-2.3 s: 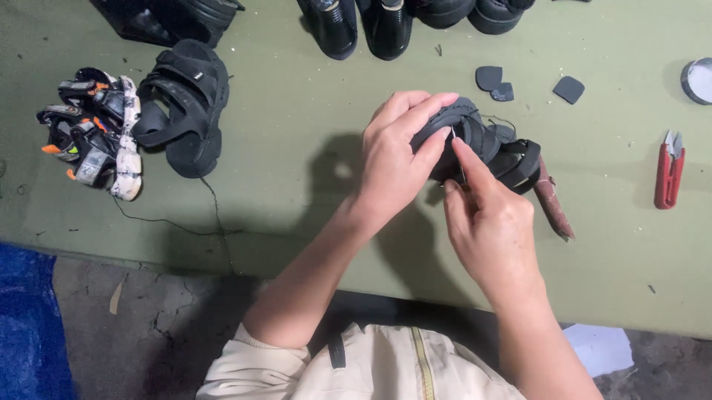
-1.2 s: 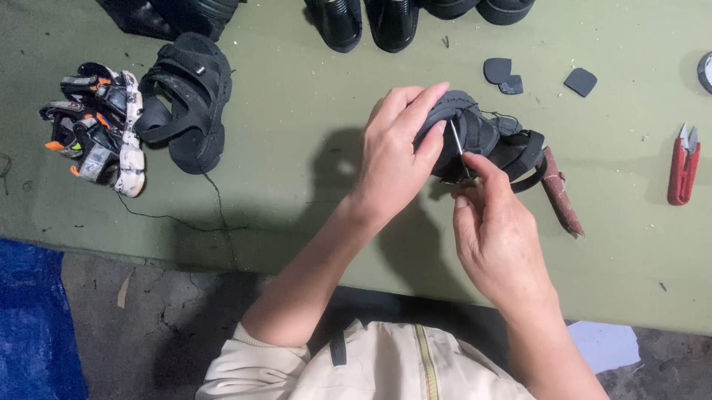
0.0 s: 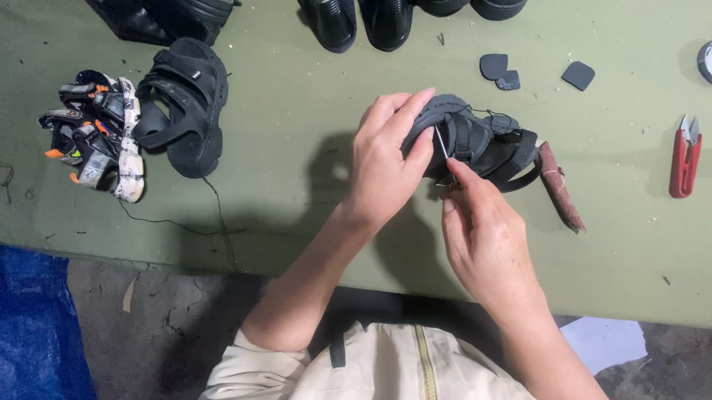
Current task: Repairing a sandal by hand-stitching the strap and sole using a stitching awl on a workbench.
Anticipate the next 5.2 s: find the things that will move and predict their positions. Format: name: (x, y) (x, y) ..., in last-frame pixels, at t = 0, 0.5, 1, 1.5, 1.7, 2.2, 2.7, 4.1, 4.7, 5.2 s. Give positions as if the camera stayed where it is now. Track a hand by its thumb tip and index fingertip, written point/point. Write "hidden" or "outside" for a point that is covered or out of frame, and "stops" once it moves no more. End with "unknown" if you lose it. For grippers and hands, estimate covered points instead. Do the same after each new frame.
black strap sandal: (469, 144) (467, 146) (468, 147) (475, 145) (474, 143) (449, 133) (440, 145) (455, 140) (444, 139) (434, 135)
wooden-handled stitching awl: (454, 183) (450, 184) (449, 181) (458, 186) (457, 183) (456, 180) (454, 153) (454, 169) (426, 203) (413, 192)
left hand: (422, 128)/(429, 92) (419, 130)/(425, 97) (421, 136)/(423, 104) (426, 138)/(433, 108) (429, 134)/(432, 102) (397, 121)/(389, 88) (413, 154)/(411, 115) (400, 151)/(398, 115) (383, 138)/(378, 108) (387, 139)/(370, 105)
right hand: (454, 203)/(453, 165) (452, 206)/(450, 165) (450, 203)/(449, 166) (456, 194)/(456, 156) (456, 188)/(455, 153) (453, 197)/(451, 158) (441, 168)/(451, 141) (440, 174)/(452, 157) (402, 222)/(420, 191) (425, 204)/(414, 173)

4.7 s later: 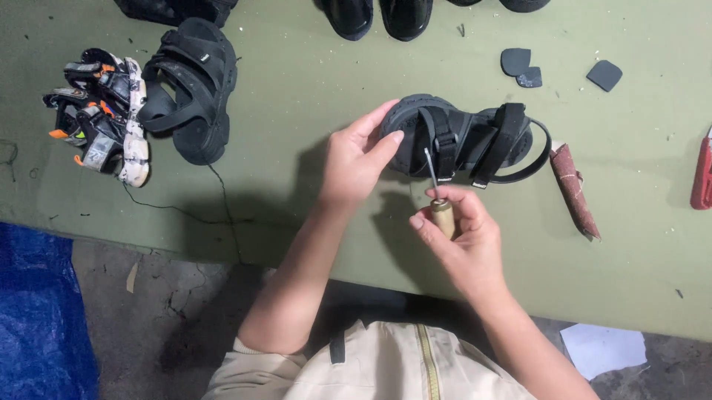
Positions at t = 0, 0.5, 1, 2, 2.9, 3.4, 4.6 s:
black strap sandal: (463, 139) (453, 135) (460, 133) (481, 148) (500, 145) stops
wooden-handled stitching awl: (439, 204) (426, 193) (432, 180) (535, 160) (571, 151) (580, 145) (561, 145)
left hand: (399, 135)/(395, 103) (403, 136)/(387, 99) (408, 127)/(401, 92) (450, 114)/(474, 74) (470, 101)/(502, 65) (477, 106)/(512, 70) (478, 97)/(495, 67)
right hand: (414, 223)/(434, 192) (439, 207)/(429, 173) (433, 198)/(433, 164) (544, 176)/(543, 144) (577, 172)/(587, 136) (580, 157)/(591, 133) (569, 156)/(569, 131)

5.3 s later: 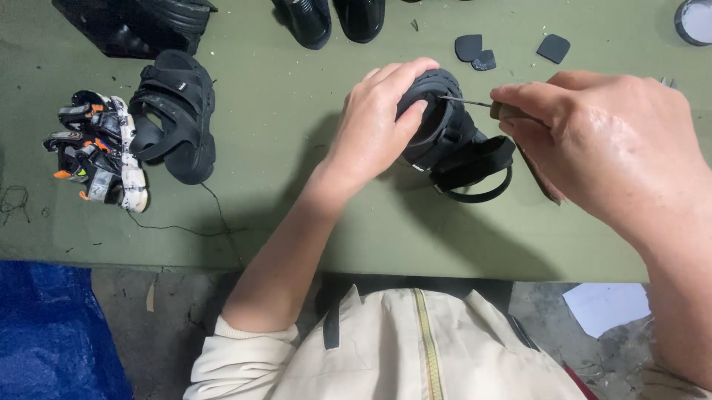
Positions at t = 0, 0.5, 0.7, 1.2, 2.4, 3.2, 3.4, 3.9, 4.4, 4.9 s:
black strap sandal: (451, 133) (442, 131) (437, 129) (454, 131) (465, 127) (457, 123) (454, 125) (468, 131) stops
wooden-handled stitching awl: (501, 110) (477, 125) (474, 131) (501, 143) (511, 121) (508, 113) (512, 110) (537, 120) (542, 119) (552, 110)
left hand: (413, 105)/(434, 69) (408, 104)/(418, 68) (408, 105)/(417, 65) (427, 114)/(431, 76) (442, 102)/(454, 66) (432, 96)/(445, 57) (424, 99)/(437, 62) (439, 97)/(455, 57) (437, 96)/(453, 60) (444, 97)/(464, 56)
right hand: (521, 112)/(508, 102) (486, 133)/(488, 114) (501, 146)/(474, 118) (531, 160)/(498, 132) (515, 127)/(517, 124) (526, 120)/(504, 105) (514, 125)/(514, 101) (538, 136)/(542, 110) (545, 136)/(547, 106) (554, 122)/(556, 97)

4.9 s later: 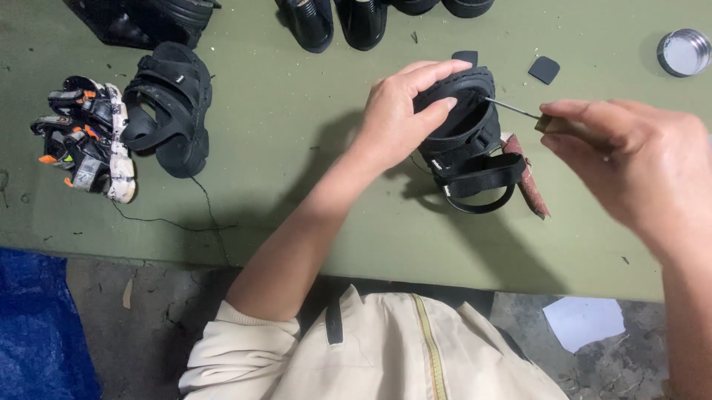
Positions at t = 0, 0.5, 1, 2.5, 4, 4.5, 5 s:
black strap sandal: (467, 136) (461, 142) (457, 143) (238, 112) (236, 118) stops
wooden-handled stitching awl: (546, 123) (506, 150) (505, 157) (476, 173) (475, 148) stops
black high-heeled shoe: (308, 21) (308, 21) (308, 21) (308, 21) outside (333, 82) (394, 113)
small black rubber heel piece: outside outside outside outside outside (321, 131) (375, 163)
black teardrop rubber sole piece: hidden hidden hidden outside outside (315, 46) (395, 79)
left hand: (445, 104)/(467, 66) (460, 104)/(457, 76) (441, 106)/(452, 78) (215, 167)/(197, 162) (321, 17)/outside (345, 135)/(311, 109) (391, 180)/(370, 148)
right hand: (547, 135)/(551, 112) (531, 154)/(508, 139) (513, 171)/(512, 142) (466, 192)/(467, 162) (469, 180)/(473, 165) (429, 191)/(427, 171) (380, 188)/(385, 156)

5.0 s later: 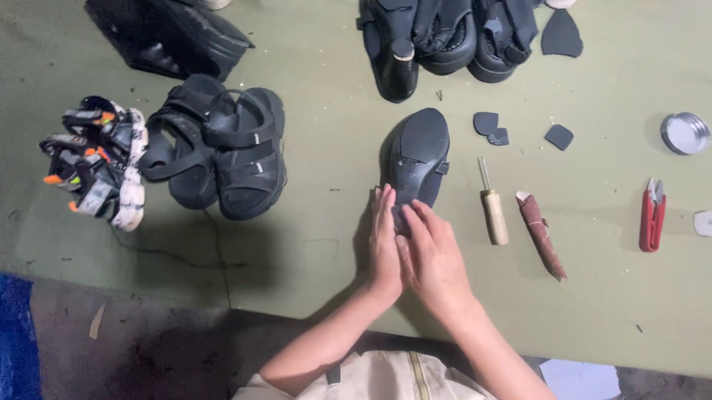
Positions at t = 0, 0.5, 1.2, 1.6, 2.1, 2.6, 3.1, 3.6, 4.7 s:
wooden-handled stitching awl: (491, 202) (491, 202) (491, 202) (491, 202) (492, 197) (496, 213) (490, 222) (491, 219) (487, 147)
black high-heeled shoe: (415, 164) (428, 166) (434, 180) stops
small black rubber heel piece: (402, 217) (423, 222) (548, 192) (538, 169) (520, 183) stops
black teardrop rubber sole piece: (423, 134) (433, 135) (437, 139) (437, 139) (437, 139) (437, 139) (438, 129) (392, 120) (373, 156)
left hand: (406, 229)/(388, 196) (425, 238)/(403, 195) (437, 242)/(425, 202) (427, 249)/(418, 207) (429, 249)/(417, 206) (416, 205)/(407, 170) (439, 154)/(428, 126) (392, 134)/(387, 106) (424, 135)/(399, 128)
right hand: (401, 240)/(408, 208) (417, 238)/(422, 215) (556, 198)/(559, 184) (543, 180)/(546, 165) (485, 218)/(496, 198) (494, 230)/(506, 206) (486, 239)/(499, 214) (490, 234)/(499, 211) (485, 152)/(478, 143)

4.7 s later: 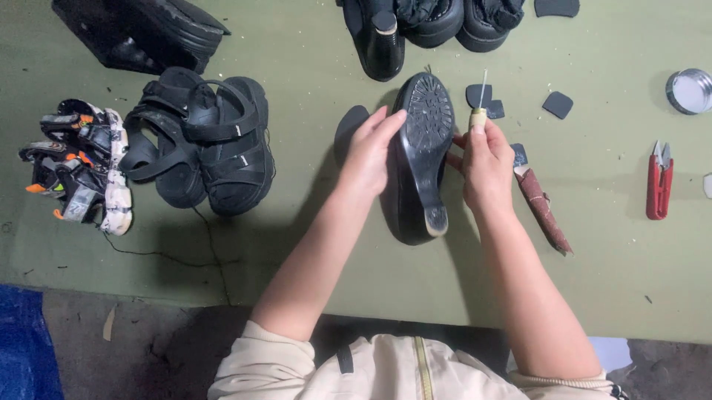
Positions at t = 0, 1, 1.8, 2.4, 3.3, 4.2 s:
wooden-handled stitching awl: (478, 119) (491, 183) (502, 200) (498, 189) (464, 220) (467, 218)
black high-heeled shoe: (422, 153) (433, 177) (443, 182) (440, 171) (411, 167) (434, 184)
left hand: (407, 110)/(384, 106) (402, 178)/(407, 143) (418, 167)/(432, 120) (413, 162)/(423, 118) (377, 154)/(384, 109) (412, 183)/(412, 135)
right hand: (475, 124)/(468, 116) (492, 209)/(495, 169) (524, 231)/(500, 200) (518, 215)/(496, 187) (472, 246)/(459, 217) (468, 236)/(457, 180)

